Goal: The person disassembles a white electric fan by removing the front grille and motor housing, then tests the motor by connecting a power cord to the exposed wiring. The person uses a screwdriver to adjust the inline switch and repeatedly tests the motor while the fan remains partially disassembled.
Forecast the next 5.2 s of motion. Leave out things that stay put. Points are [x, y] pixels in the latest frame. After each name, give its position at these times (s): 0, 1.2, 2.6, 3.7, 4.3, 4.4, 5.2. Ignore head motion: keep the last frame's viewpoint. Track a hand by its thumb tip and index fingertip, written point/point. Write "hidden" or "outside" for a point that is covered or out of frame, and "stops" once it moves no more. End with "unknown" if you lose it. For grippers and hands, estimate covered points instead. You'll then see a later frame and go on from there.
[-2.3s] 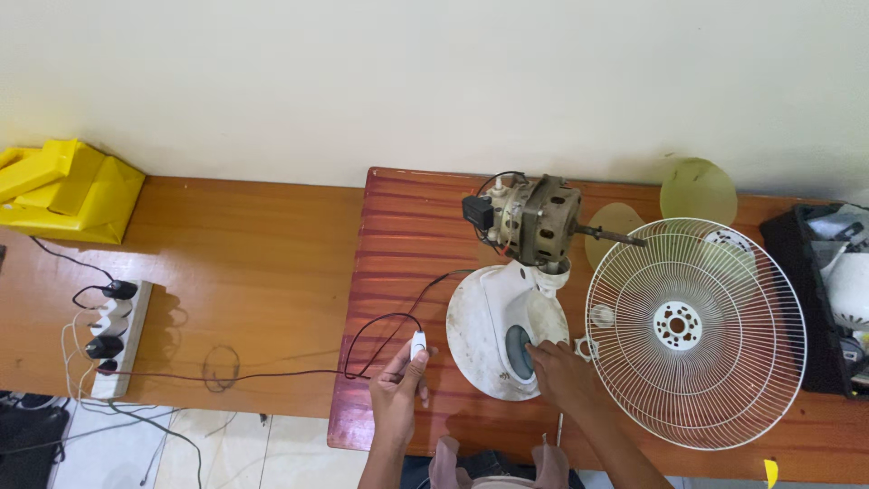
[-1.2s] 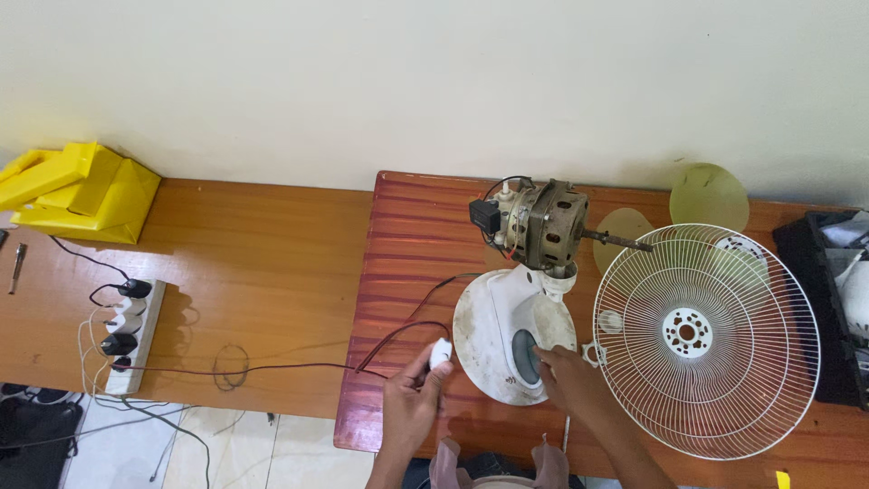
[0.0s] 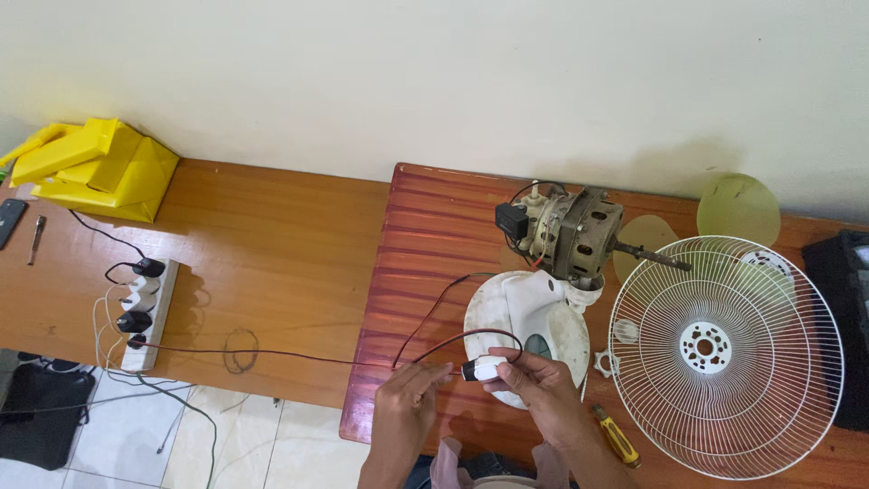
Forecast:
power cord with white inline switch: [486, 368] [503, 353] [323, 350] [450, 391] [450, 372] [451, 369] [440, 367]
left hand: [435, 382]/[447, 363] [446, 357]/[440, 354] [332, 360]/[321, 347] [444, 339]/[442, 327] [458, 385]/[452, 356] [459, 382]/[453, 357] [446, 378]/[440, 357]
right hand: [503, 365]/[490, 352] [525, 346]/[509, 338] [487, 381]/[475, 368] [505, 368]/[498, 352] [522, 355]/[525, 325] [521, 355]/[523, 326] [662, 258]/[664, 243]

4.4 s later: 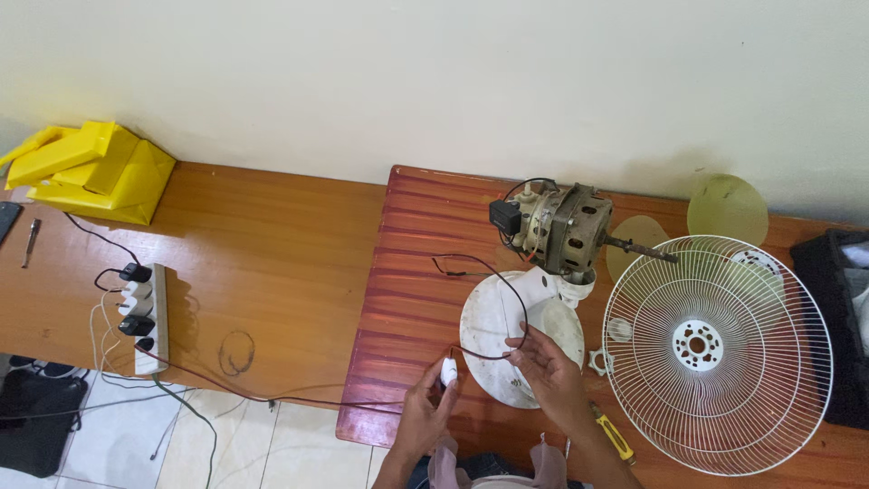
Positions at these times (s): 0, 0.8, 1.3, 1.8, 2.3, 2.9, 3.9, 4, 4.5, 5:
power cord with white inline switch: [448, 371] [437, 369] [437, 368] [445, 363] [476, 354] [469, 363] [468, 363] [468, 363] stops
white fan body with exposed motor: [559, 232] [560, 230] [558, 230] [558, 232] [567, 231] [558, 232] [561, 229] [563, 229] [569, 232] [580, 260]
left hand: [456, 384]/[450, 359] [444, 379]/[437, 358] [443, 378]/[436, 358] [452, 375]/[448, 354] [479, 367]/[476, 341] [474, 370]/[476, 352] [474, 371]/[474, 353] [474, 370]/[474, 352] [476, 370]/[475, 354] [483, 367]/[483, 354]
right hand: [518, 356]/[520, 327] [655, 258]/[657, 243] [657, 250]/[660, 257] [682, 250]/[663, 291] [562, 365]/[553, 366] [662, 265]/[664, 248] [664, 256]/[667, 258] [661, 260]/[664, 263] [663, 270]/[668, 264] [673, 319]/[680, 310]

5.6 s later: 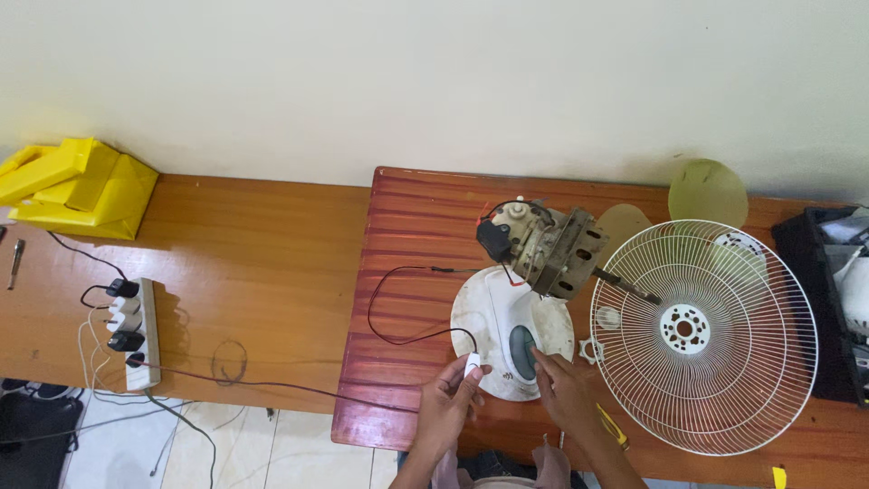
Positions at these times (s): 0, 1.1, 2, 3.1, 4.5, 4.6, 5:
power cord with white inline switch: [471, 365] [476, 336] [474, 343] [469, 354] [466, 379] stops
white fan body with exposed motor: [549, 253] [549, 253] [554, 255] [553, 264] [554, 263] [543, 265] [536, 267]
left hand: [477, 371]/[478, 357] [483, 342]/[484, 327] [479, 351]/[481, 335] [475, 358]/[467, 346] [471, 297]/[471, 291] [468, 293]/[471, 290] [470, 285]/[465, 274]
right hand: [534, 368]/[532, 347] [538, 371]/[535, 355] [650, 305]/[658, 284] [646, 261]/[646, 242] [608, 249]/[610, 221] [550, 251]/[547, 214] [508, 250]/[498, 221]

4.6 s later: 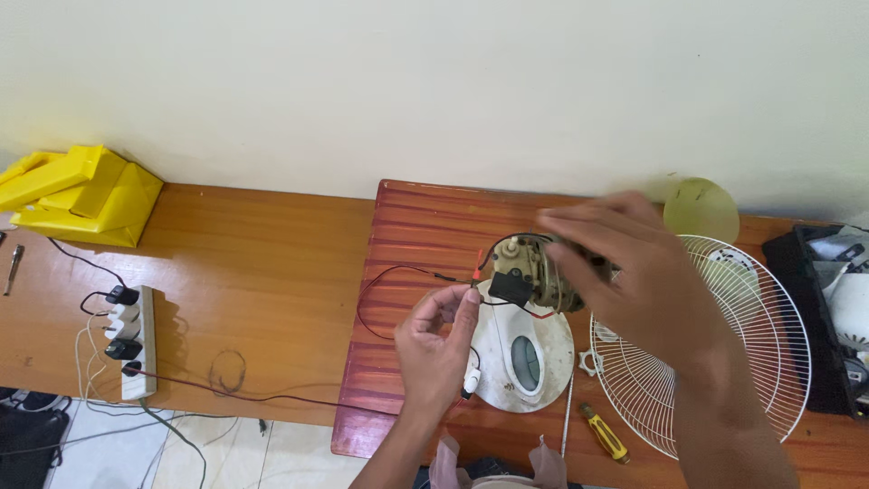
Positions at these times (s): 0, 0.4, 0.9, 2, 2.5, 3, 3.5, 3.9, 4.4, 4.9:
white fan body with exposed motor: [546, 272] [541, 273] [534, 269] [531, 265] [546, 264] [555, 258] stops
left hand: [474, 297]/[477, 295] [476, 289]/[471, 279] [474, 270]/[469, 258] [460, 258]/[468, 258] [475, 282]/[478, 275] [505, 278]/[485, 238] [512, 258]/[499, 221] [514, 261]/[499, 224] [511, 255]/[497, 216] [473, 361]/[467, 353]
right hand: [554, 255]/[552, 221] [515, 254]/[506, 226] [508, 250]/[504, 234] [508, 255]/[507, 241] [569, 231]/[566, 213] [637, 287]/[631, 286] [628, 303]/[628, 310] [626, 302]/[633, 290] [643, 310]/[643, 293] [619, 319]/[603, 325]

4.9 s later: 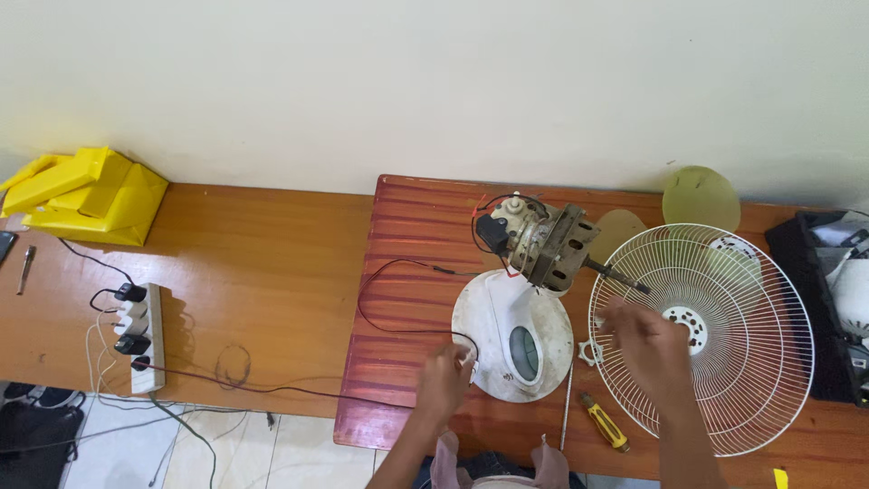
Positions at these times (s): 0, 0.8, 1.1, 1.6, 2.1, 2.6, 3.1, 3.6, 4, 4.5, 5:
power cord with white inline switch: [467, 364] [469, 371] [469, 370] [473, 357] [490, 351] [485, 343] [484, 347] [488, 347] [481, 348] [490, 345] [492, 345]
left hand: [472, 356]/[466, 348] [465, 380]/[468, 366] [466, 380]/[467, 366] [472, 371]/[471, 354] [477, 376]/[475, 369] [476, 372]/[474, 366] [479, 351]/[472, 334] [478, 379]/[481, 377] [471, 378]/[477, 384] [475, 374]/[479, 373] [477, 372]/[481, 371]
right hand: [616, 309]/[600, 316] [533, 354]/[534, 343] [533, 353]/[535, 344] [478, 363]/[483, 348] [484, 358]/[483, 350] [479, 350]/[478, 340] [477, 359]/[475, 344] [481, 355]/[480, 344] [473, 355]/[473, 346] [488, 349]/[482, 331] [481, 354]/[485, 334]

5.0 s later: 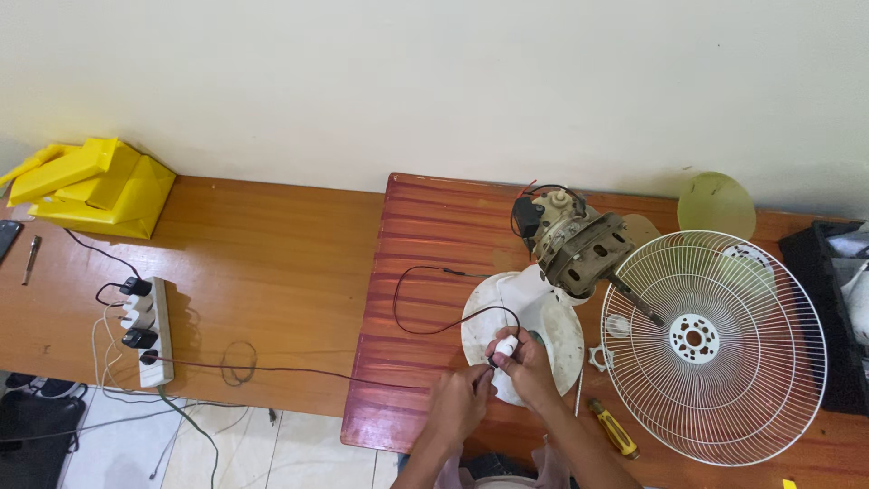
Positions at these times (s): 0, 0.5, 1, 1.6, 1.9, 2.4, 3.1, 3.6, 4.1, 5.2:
power cord with white inline switch: [505, 348] [503, 347] [502, 341] [499, 343] [501, 338] [501, 339] [483, 344] [463, 322] [468, 358] [465, 360]
left hand: [489, 375]/[493, 374] [487, 371]/[492, 368] [490, 371]/[492, 361] [490, 369]/[492, 363] [485, 367]/[489, 363] [488, 370]/[487, 363] [485, 366]/[469, 341] [449, 343]/[452, 317] [462, 363]/[472, 341] [468, 354]/[484, 353]
right hand: [493, 356]/[497, 336] [492, 353]/[497, 334] [488, 347]/[488, 331] [488, 348]/[487, 339] [494, 342]/[486, 334] [496, 344]/[487, 334] [480, 341]/[475, 340] [509, 354]/[509, 347] [491, 346]/[488, 325] [472, 366]/[458, 358]

